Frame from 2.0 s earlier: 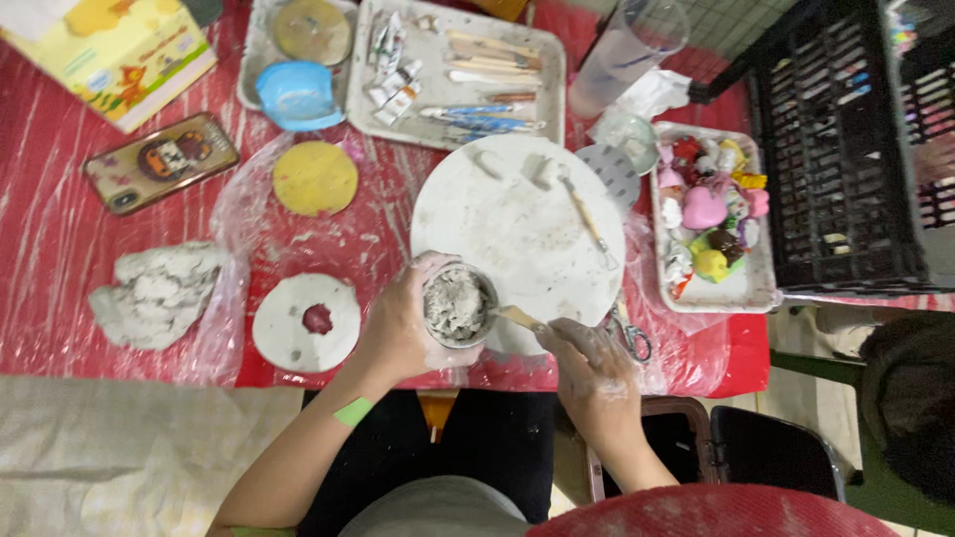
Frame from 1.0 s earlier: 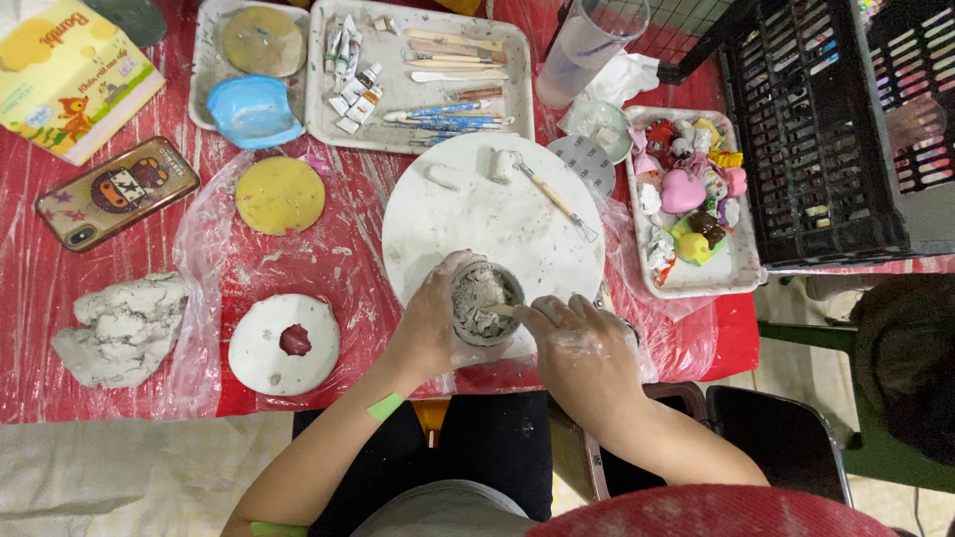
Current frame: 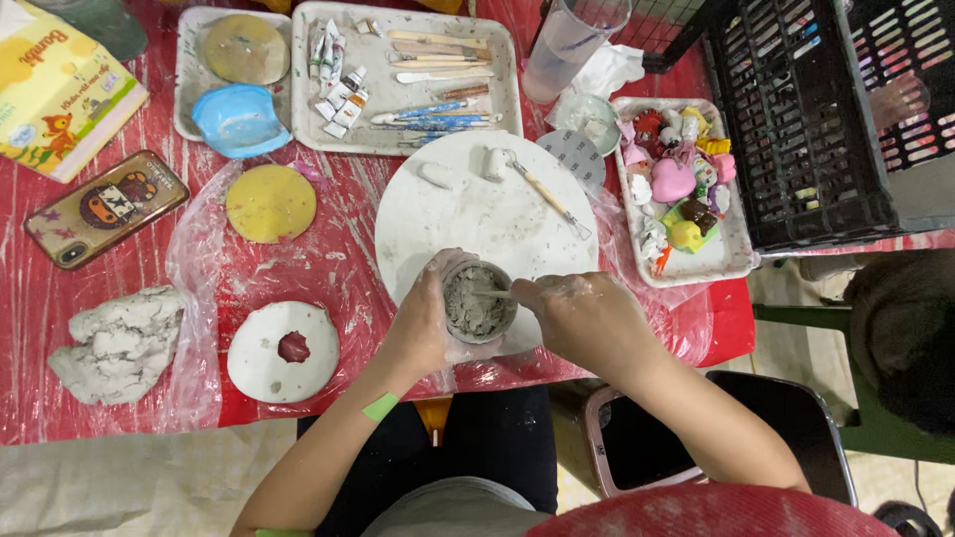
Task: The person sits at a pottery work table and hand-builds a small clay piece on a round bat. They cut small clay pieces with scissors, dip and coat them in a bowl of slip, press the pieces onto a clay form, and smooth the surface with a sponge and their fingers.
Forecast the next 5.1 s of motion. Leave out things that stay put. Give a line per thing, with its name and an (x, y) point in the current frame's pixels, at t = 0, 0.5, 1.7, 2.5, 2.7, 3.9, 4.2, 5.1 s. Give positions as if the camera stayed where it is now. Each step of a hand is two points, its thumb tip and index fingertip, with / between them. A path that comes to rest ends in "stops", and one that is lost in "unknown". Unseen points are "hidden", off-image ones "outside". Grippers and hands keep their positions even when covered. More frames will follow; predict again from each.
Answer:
small bowl of clay slip: (477, 300) (472, 295) (465, 292) (439, 274) (440, 261) (466, 264) stops
flat wooden modeling knife: (497, 294) (496, 298) hidden (553, 240) (524, 233) (501, 219) stops
tall clear plastic cup: (573, 43) (573, 43) (573, 43) (573, 43) (573, 43) (634, 143) (612, 259) (545, 287)
left hand: (501, 343)/(457, 250) (496, 346)/(448, 242) (489, 331)/(446, 235) (465, 313)/(416, 218) (468, 303)/(417, 208) (500, 304)/(439, 214) (500, 305)/(442, 215) (477, 283)/(474, 238)
right hand: (547, 304)/(520, 291) (538, 296)/(521, 293) (512, 294)/(502, 282) (568, 243)/(565, 230) (546, 221)/(549, 195) (626, 141)/(695, 126) (592, 286)/(648, 220) (544, 326)/(565, 245)

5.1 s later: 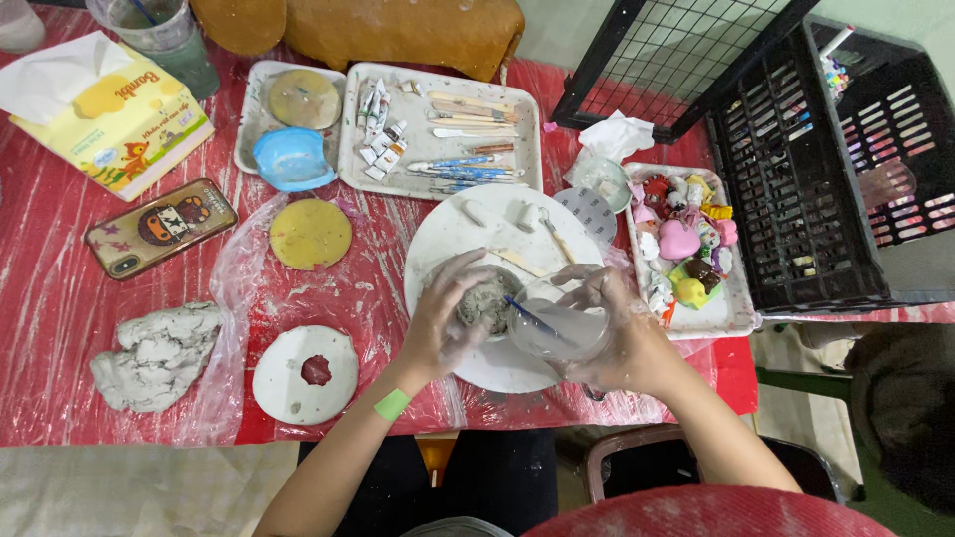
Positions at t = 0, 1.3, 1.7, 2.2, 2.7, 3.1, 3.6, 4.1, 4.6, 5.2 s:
small bowl of clay slip: (486, 303) (478, 294) (478, 294) (478, 294) (482, 295) (465, 292) (387, 283) (369, 274) (366, 280) (364, 283)
tall clear plastic cup: (560, 328) (535, 314) (531, 313) (545, 309) (589, 285) (633, 256) (594, 111) stops
small chunk of white clay: (528, 216) (528, 216) (528, 216) (528, 216) (528, 216) (528, 216) (528, 216) (528, 216) (505, 229) (479, 244)
left hand: (491, 322)/(490, 279) (495, 300)/(493, 288) (501, 291)/(500, 278) (458, 292)/(456, 247) (504, 334)/(450, 244) (489, 335)/(436, 250) (420, 324)/(345, 255) (400, 307)/(346, 243) (390, 317)/(328, 255) (398, 308)/(348, 258)
right hand: (553, 368)/(577, 292) (546, 365)/(556, 280) (543, 364)/(548, 277) (554, 362)/(562, 280) (575, 323)/(629, 271) (611, 281)/(684, 245) (575, 131)/(639, 87) (582, 116)/(645, 89) (547, 236)/(551, 212) (499, 250)/(490, 226)

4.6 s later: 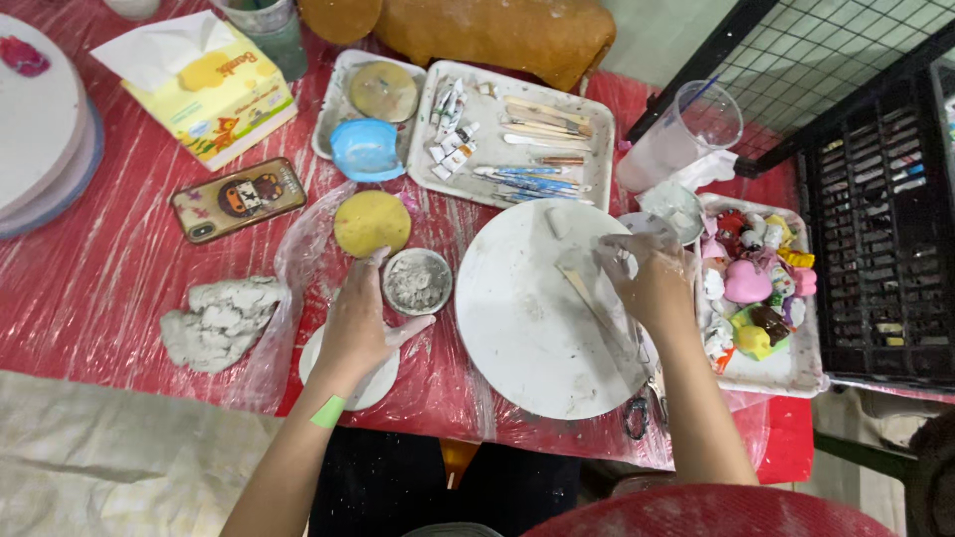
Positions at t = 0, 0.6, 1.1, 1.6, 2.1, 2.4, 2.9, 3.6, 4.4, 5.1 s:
small chunk of white clay: (573, 255) (538, 263) (506, 315) (540, 324) (532, 329) (525, 323) (508, 256) (472, 282) (396, 284) (400, 286)
black-handled scissors: (645, 407) (645, 407) (645, 407) (645, 407) (645, 407) (645, 407) (645, 407) (640, 401) (635, 422) (417, 325)
left hand: (431, 318)/(380, 248) (440, 311)/(400, 254) (501, 330)/(507, 297) (524, 337)/(531, 313) (522, 341)/(528, 315) (519, 333)/(512, 318) (492, 266)/(486, 252) (465, 294)/(462, 264) (395, 296)/(383, 261) (407, 296)/(403, 276)
right hand: (602, 260)/(610, 236) (551, 268)/(545, 243) (517, 324)/(520, 302) (545, 339)/(554, 316) (579, 335)/(571, 311) (561, 339)/(565, 322) (591, 314)/(594, 298) (624, 418)/(654, 396) (630, 429)/(620, 399) (407, 328)/(394, 341)

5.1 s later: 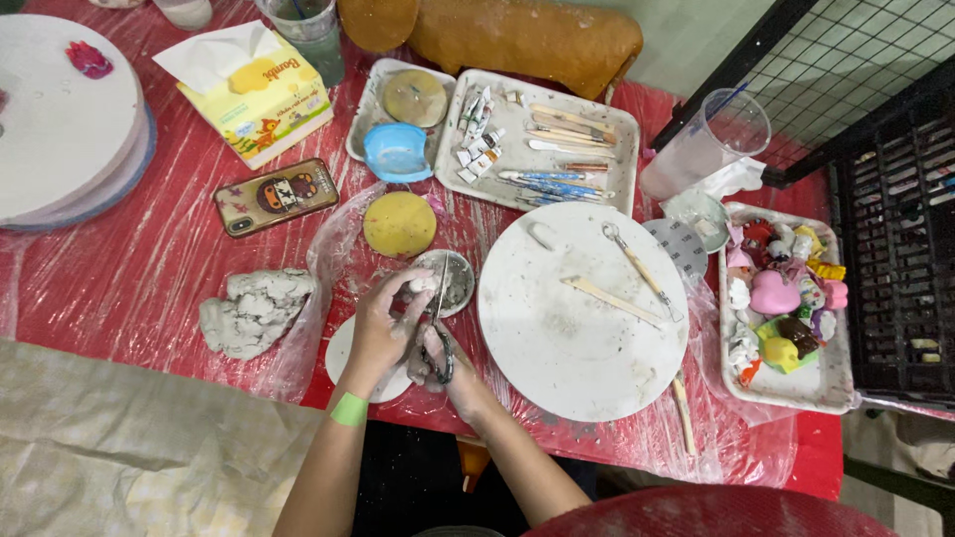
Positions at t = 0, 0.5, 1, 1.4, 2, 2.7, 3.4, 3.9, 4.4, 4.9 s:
right hand: (428, 327)/(413, 340) (417, 336)/(416, 357) (436, 322)/(394, 346) (427, 322)/(409, 354) (423, 324)/(411, 357) (422, 322)/(416, 361) (418, 324)/(413, 357) (429, 317)/(407, 356) (433, 319)/(412, 354) (423, 321)/(418, 356)

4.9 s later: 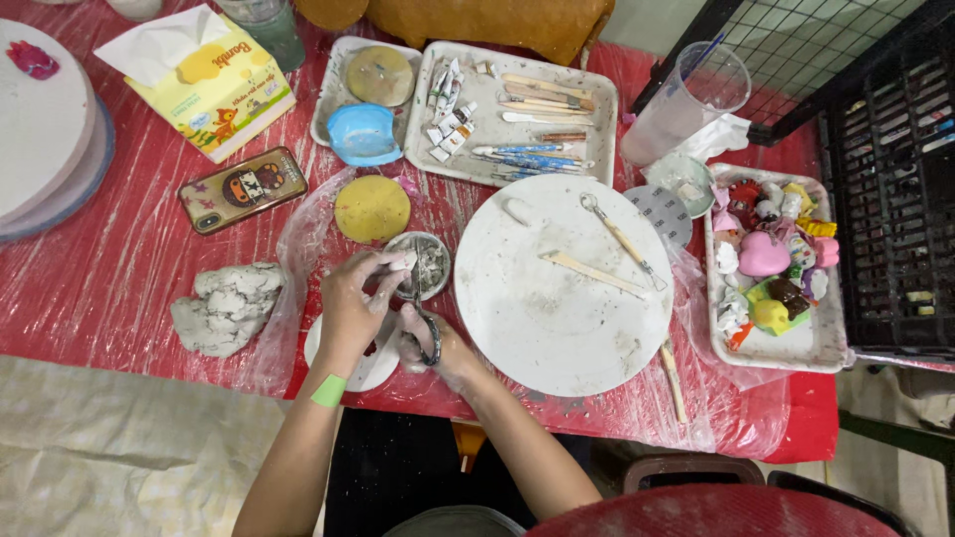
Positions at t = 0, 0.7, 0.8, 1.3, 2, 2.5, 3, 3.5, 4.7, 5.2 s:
left hand: (401, 274)/(399, 256) (400, 267)/(396, 250) (399, 266)/(395, 249) (400, 267)/(397, 251) (405, 260)/(392, 257) (405, 263)/(390, 261) (398, 255)/(385, 258) (400, 257)/(386, 261) stops

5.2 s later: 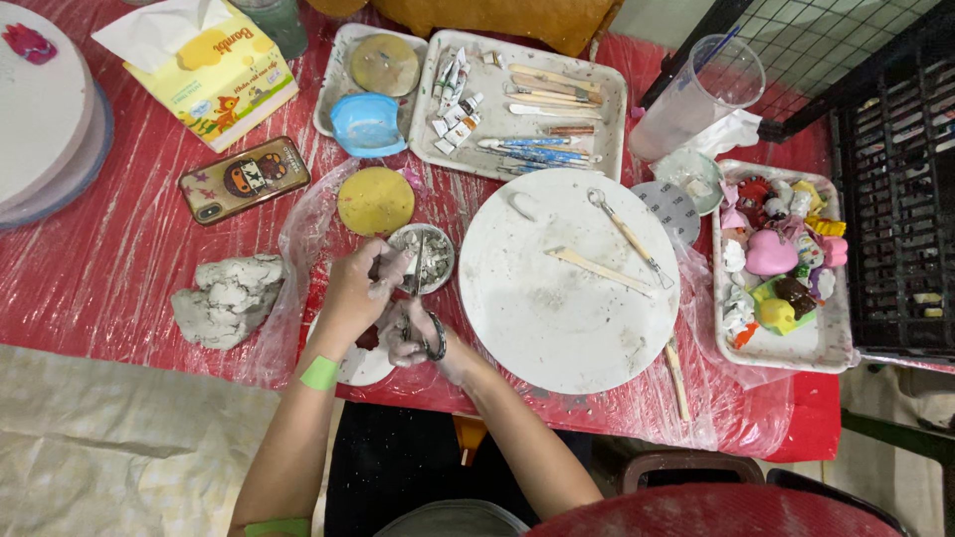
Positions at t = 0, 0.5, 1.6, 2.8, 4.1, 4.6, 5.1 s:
small chunk of white clay: (404, 254) (401, 249) (399, 251) (399, 249) (400, 256) (394, 248) (425, 234)
black-handled scissors: (418, 298) (414, 298) (408, 299) (412, 298) (410, 306) (424, 304) (440, 321)
left hand: (406, 255)/(393, 261) (402, 251)/(392, 257) (401, 252)/(389, 257) (400, 249)/(390, 256) (400, 252)/(387, 255) (396, 256)/(391, 240) (419, 237)/(418, 233)
right hand: (417, 299)/(401, 337) (421, 298)/(395, 333) (403, 303)/(392, 346) (412, 298)/(391, 334) (394, 309)/(398, 339) (427, 303)/(399, 331) (438, 324)/(416, 348)

